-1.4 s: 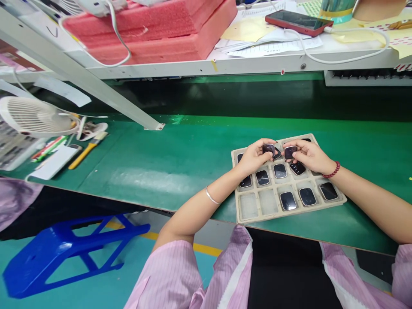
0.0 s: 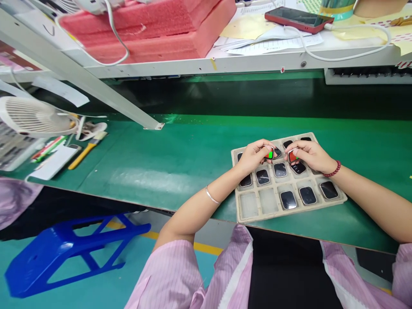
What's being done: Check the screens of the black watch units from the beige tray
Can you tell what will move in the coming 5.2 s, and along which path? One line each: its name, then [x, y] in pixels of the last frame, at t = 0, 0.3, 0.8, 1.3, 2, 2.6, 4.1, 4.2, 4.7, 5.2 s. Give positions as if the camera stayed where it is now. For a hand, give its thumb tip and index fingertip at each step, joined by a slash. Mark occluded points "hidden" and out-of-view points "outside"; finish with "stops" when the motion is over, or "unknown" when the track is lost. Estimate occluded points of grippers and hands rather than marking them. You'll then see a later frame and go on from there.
black square smartwatch unit: [293, 154] [294, 154] [293, 152] [294, 152] [296, 153] [291, 151] [293, 144] [294, 146] [295, 149] [294, 151]
left hand: [276, 146]/[275, 149] [275, 148]/[277, 146] [275, 155]/[277, 144] [275, 155]/[279, 140] [276, 149]/[280, 146] [276, 155]/[277, 145] [277, 155]/[274, 137] [278, 157]/[277, 140] [275, 155]/[279, 143] [275, 157]/[279, 143]
right hand: [288, 153]/[286, 154] [287, 157]/[286, 154] [290, 159]/[284, 150] [289, 160]/[285, 150] [289, 158]/[287, 154] [291, 158]/[284, 147] [291, 154]/[288, 137] [290, 156]/[287, 140] [289, 159]/[287, 148] [289, 160]/[286, 150]

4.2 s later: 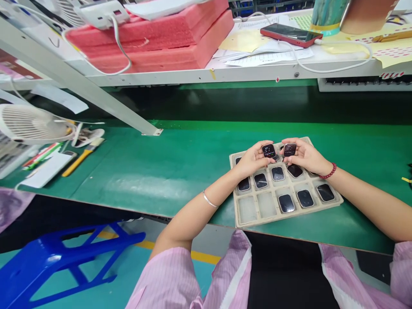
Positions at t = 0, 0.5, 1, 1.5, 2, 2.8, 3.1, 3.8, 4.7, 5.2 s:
black square smartwatch unit: [268, 151] [269, 154] [268, 154] [269, 155] [268, 156] [268, 153] [269, 154] [258, 307] [264, 184] [251, 185]
black square smartwatch unit: [290, 150] [291, 153] [289, 155] [290, 155] [289, 156] [290, 156] [291, 156] [315, 207] [289, 180] [306, 181]
left hand: [274, 161]/[273, 144] [272, 159]/[275, 147] [272, 161]/[276, 148] [272, 161]/[275, 149] [275, 159]/[275, 152] [271, 162]/[273, 146] [270, 167]/[279, 150] outside/[288, 264] [274, 195]/[270, 172] unknown
right hand: [286, 160]/[283, 145] [286, 162]/[283, 152] [285, 164]/[282, 154] [286, 164]/[282, 154] [284, 162]/[281, 155] [285, 164]/[281, 155] [287, 161]/[283, 153] [332, 208]/[299, 192] [289, 187]/[276, 168] unknown

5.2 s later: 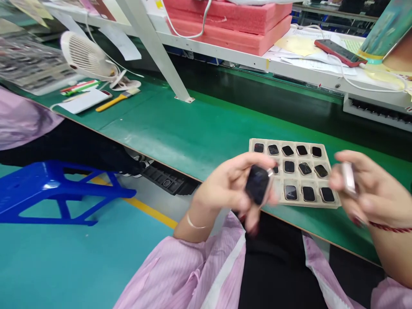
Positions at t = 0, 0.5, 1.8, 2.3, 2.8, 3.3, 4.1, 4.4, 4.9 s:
black square smartwatch unit: [277, 159] [269, 152] [280, 140] [283, 142] [283, 144] [285, 144] [281, 142] [278, 144] [262, 171]
black square smartwatch unit: [323, 168] [342, 171] [294, 144] [294, 142] [292, 144] [292, 146] [293, 142] [295, 146] [279, 176]

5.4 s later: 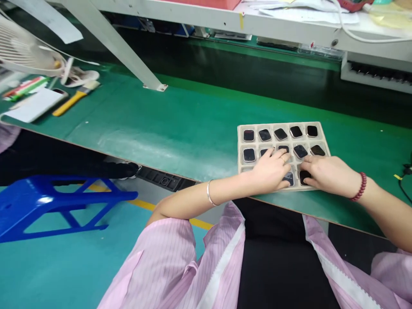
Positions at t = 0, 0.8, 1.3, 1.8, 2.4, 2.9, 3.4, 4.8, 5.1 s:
black square smartwatch unit: [250, 167] [245, 177] stops
black square smartwatch unit: [269, 168] [263, 175] stops
black square smartwatch unit: [288, 179] [271, 117] [273, 120] [271, 120] stops
black square smartwatch unit: [306, 178] [285, 119] [292, 117] [288, 122] [290, 122] [292, 124] [289, 126] stops
left hand: [288, 184]/[288, 174] [273, 120]/[274, 111] [272, 118]/[276, 110] [273, 119]/[277, 116] [271, 129]/[276, 117] [271, 129]/[276, 118] [273, 127]/[275, 122] [273, 131]/[273, 121] [267, 129]/[273, 120]
right hand: [306, 177]/[306, 175] [287, 120]/[283, 112] [295, 118]/[288, 113] [290, 124]/[284, 117] [287, 127]/[284, 116] [287, 127]/[284, 120] [284, 127]/[282, 122] [286, 131]/[280, 118] [284, 133]/[280, 122]

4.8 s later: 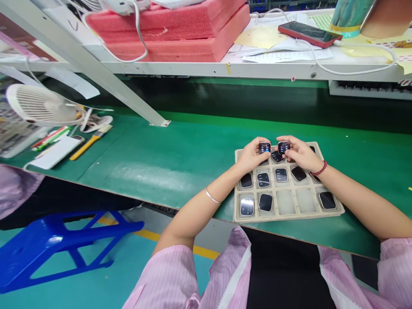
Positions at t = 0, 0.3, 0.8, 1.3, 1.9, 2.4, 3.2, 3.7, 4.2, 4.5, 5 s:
left hand: [271, 154]/[270, 145] [265, 153]/[270, 143] [270, 150]/[272, 144] [267, 146]/[271, 142] [269, 150]/[272, 145] [268, 151]/[272, 146] [268, 153]/[271, 144] [268, 153]/[270, 144] [268, 154]/[269, 142] stops

